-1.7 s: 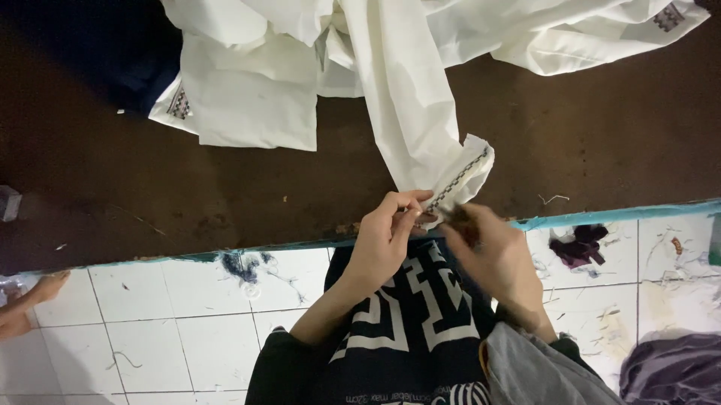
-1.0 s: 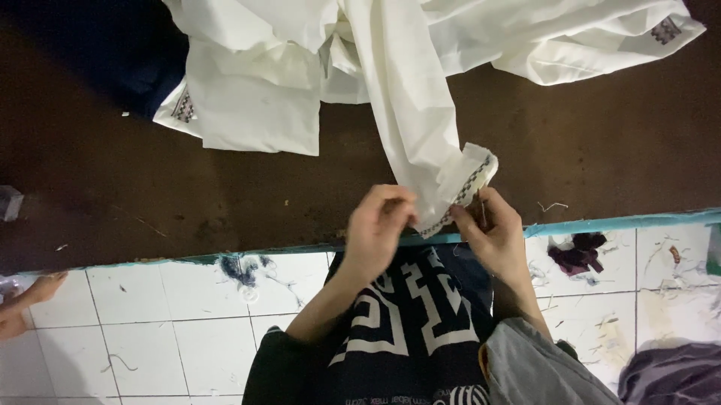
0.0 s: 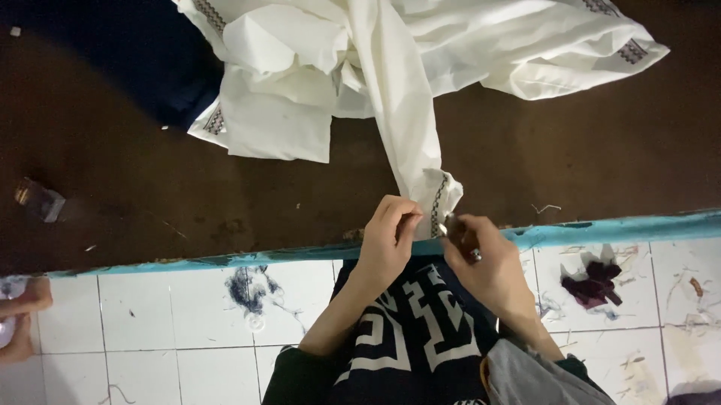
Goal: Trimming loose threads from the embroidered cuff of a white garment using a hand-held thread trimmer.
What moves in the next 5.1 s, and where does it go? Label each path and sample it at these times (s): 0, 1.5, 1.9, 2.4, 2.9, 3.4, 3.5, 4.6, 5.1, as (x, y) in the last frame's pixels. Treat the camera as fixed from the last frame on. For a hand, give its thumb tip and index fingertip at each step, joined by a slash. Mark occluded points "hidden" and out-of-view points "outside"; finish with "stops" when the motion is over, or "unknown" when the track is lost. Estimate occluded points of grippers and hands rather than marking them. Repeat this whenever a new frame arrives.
white garment with embroidered cuffs: (391, 77) (396, 83) (404, 99) (401, 82) (395, 73) (390, 66) (389, 66) (396, 52) (392, 54)
metal thread trimmer snips: (463, 241) (506, 187) (465, 231) (459, 219) (491, 199) (458, 194) (453, 191) (500, 209) (509, 199)
left hand: (417, 212)/(421, 216) (333, 277)/(339, 280) (285, 274)/(272, 262) (428, 216)/(426, 215) (418, 239)/(423, 231) (428, 202)/(424, 200) (429, 201)/(423, 202) (467, 166)/(455, 179) (464, 172)/(455, 187)
right hand: (442, 241)/(456, 221) (488, 207)/(498, 180) (439, 236)/(448, 231) (420, 226)/(445, 228) (451, 202)/(462, 200) (437, 200)/(450, 207) (435, 195)/(445, 199) (473, 206)/(469, 197) (468, 197)/(470, 186)

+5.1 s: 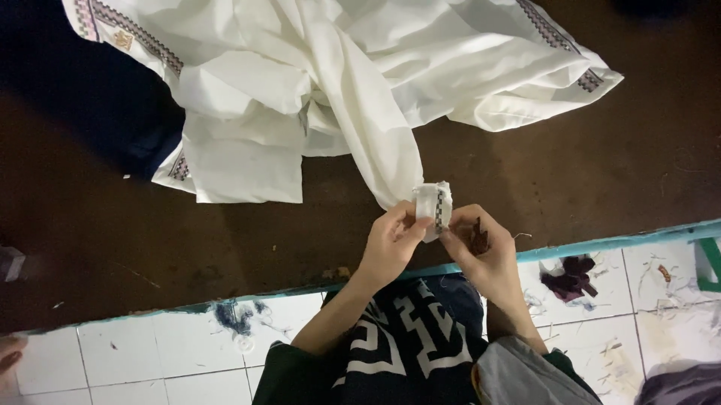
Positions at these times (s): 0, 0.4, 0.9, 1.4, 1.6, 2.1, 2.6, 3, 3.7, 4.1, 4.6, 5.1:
metal thread trimmer snips: (479, 236) (463, 242) (419, 294) (435, 245) (421, 226) (422, 213) (400, 288) (436, 232) (414, 233) (419, 250) (387, 282) (429, 222)
left hand: (434, 214)/(426, 227) (435, 220)/(421, 238) (387, 181)/(377, 203) (374, 181)/(373, 169) (382, 189)/(374, 163) (388, 203)/(377, 172) (362, 175)/(351, 175) (390, 184)/(360, 173) (396, 200)/(392, 214) (379, 186)/(378, 200) (316, 154)/(318, 140) (373, 205)/(361, 169)
right hand: (440, 235)/(441, 225) (438, 240)/(442, 236) (417, 283)/(435, 298) (410, 258)/(406, 239) (399, 231)/(405, 208) (402, 218)/(404, 209) (390, 272)/(390, 272) (409, 233)/(413, 218) (408, 224)/(413, 230) (407, 253)/(412, 264) (389, 269)/(383, 260) (397, 223)/(398, 201)

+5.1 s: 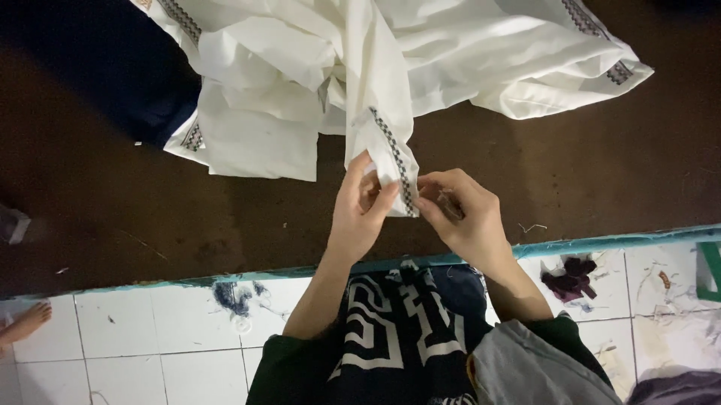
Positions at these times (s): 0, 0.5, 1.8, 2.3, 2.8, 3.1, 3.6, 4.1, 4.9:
metal thread trimmer snips: (449, 205) (443, 195) (451, 219) (433, 209) (436, 192) (437, 199) (429, 207) (416, 221) (454, 197)
left hand: (394, 183)/(383, 146) (396, 192)/(388, 154) (388, 171)/(389, 153) (396, 188)/(379, 139) (399, 192)/(389, 149) (397, 187)/(388, 188) (395, 178)/(397, 188) (394, 163)/(391, 180) (401, 180)/(400, 181)
right hand: (416, 204)/(419, 181) (412, 207)/(414, 193) (421, 224)/(415, 212) (406, 208)/(408, 198) (410, 201)/(411, 193) (412, 205)/(416, 198) (405, 210)/(413, 207) (403, 226)/(415, 233) (430, 198)/(427, 180)

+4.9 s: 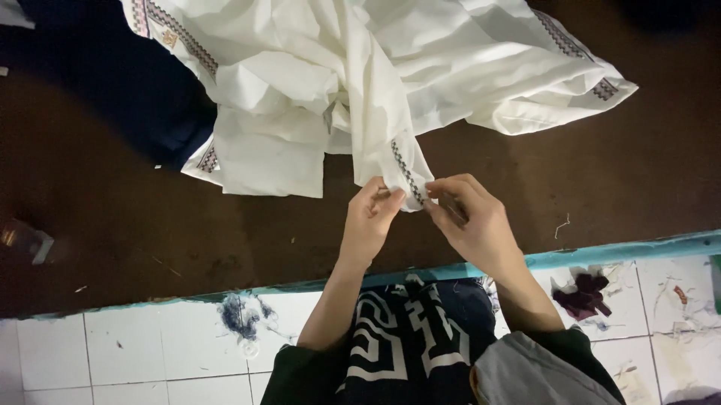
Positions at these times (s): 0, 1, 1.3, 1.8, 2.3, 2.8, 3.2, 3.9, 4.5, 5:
metal thread trimmer snips: (453, 207) (419, 225) (409, 288) (440, 251) (435, 219) (421, 219) (424, 227) (394, 268) (431, 194) (418, 258)
left hand: (402, 192)/(402, 194) (408, 191)/(402, 206) (371, 162)/(372, 171) (378, 176)/(386, 175) (388, 187)/(392, 191) (410, 187)/(407, 198) (419, 181)/(416, 196) (363, 141)/(351, 124) (383, 172)/(362, 141) (343, 168)/(322, 133)
right hand: (431, 209)/(427, 192) (414, 221)/(421, 225) (400, 278)/(411, 279) (432, 256)/(423, 240) (419, 221)/(423, 214) (414, 213)/(421, 219) (430, 213)/(429, 221) (396, 266)/(401, 263) (411, 195)/(406, 172) (416, 251)/(410, 249)

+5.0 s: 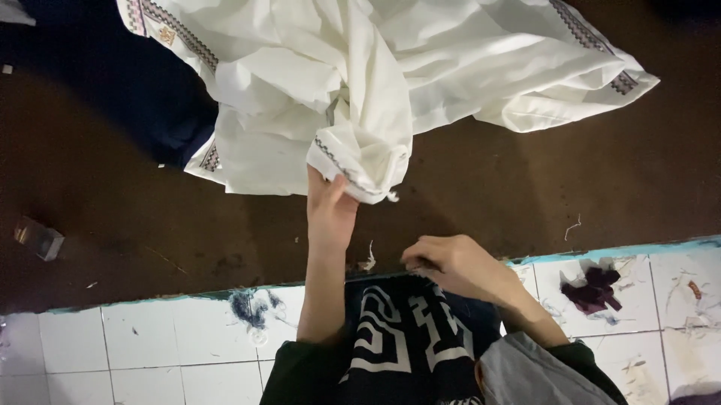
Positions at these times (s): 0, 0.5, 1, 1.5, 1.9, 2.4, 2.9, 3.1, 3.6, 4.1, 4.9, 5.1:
white garment with embroidered cuffs: (374, 85) (374, 89) (375, 91) (371, 92) (371, 101) (378, 97) (381, 95) (381, 93) (382, 95) (385, 100) (389, 92) (385, 92)
metal thread trimmer snips: (421, 264) (424, 235) (398, 289) (438, 204) (453, 218) (458, 226) (482, 201) (473, 194) (445, 243) (499, 229) (472, 232) (478, 239)
left hand: (345, 173)/(324, 135) (351, 179)/(341, 146) (330, 180)/(339, 159) (317, 199)/(317, 181) (399, 237)/(397, 226) (412, 217)/(413, 218) (386, 232)/(389, 234) (389, 227)/(391, 232) (407, 230)/(406, 238) (428, 251)/(430, 251) (371, 213)/(380, 204) (382, 220)/(389, 213)
right hand: (419, 256)/(413, 255) (398, 226)/(396, 214) (394, 281)/(394, 271) (408, 208)/(409, 204) (416, 212)/(415, 216) (422, 218)/(424, 218) (448, 190)/(449, 193) (449, 187)/(453, 184) (434, 256)/(444, 238) (474, 241)/(487, 227) (458, 226)/(450, 216) (457, 239)/(449, 229)

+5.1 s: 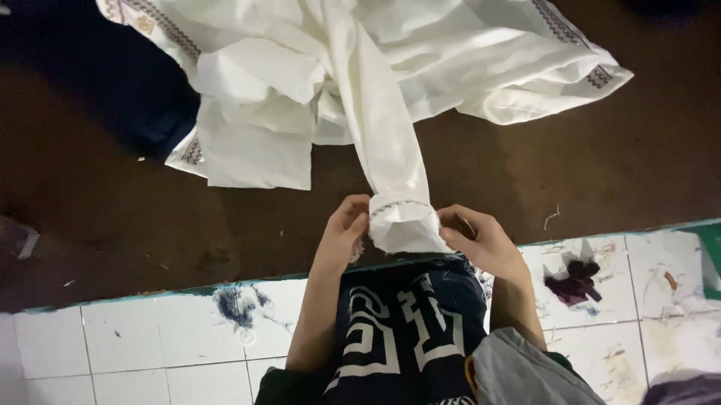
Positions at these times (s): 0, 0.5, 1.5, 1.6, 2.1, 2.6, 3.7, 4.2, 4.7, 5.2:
white garment with embroidered cuffs: (370, 84) (369, 86) (366, 90) (368, 90) (372, 102) (380, 121) (373, 103) stops
metal thread trimmer snips: (462, 230) (480, 222) (454, 235) (428, 240) (428, 256) (443, 276) (445, 254) stops
left hand: (367, 212)/(374, 205) (368, 217)/(357, 236) (369, 233)/(384, 209) (357, 223)/(364, 201) (393, 243)/(399, 216) (398, 256)/(384, 212) (394, 237)/(382, 200) (397, 241)/(384, 201) (396, 246)/(385, 206) (402, 249)/(396, 212)
right hand: (442, 229)/(434, 220) (450, 222)/(462, 226) (425, 227)/(447, 219) (414, 243)/(434, 221) (405, 236)/(404, 226) (418, 256)/(415, 253) (432, 261)/(434, 227) (428, 266)/(440, 241) (423, 260)/(434, 242) (422, 261)/(436, 242)

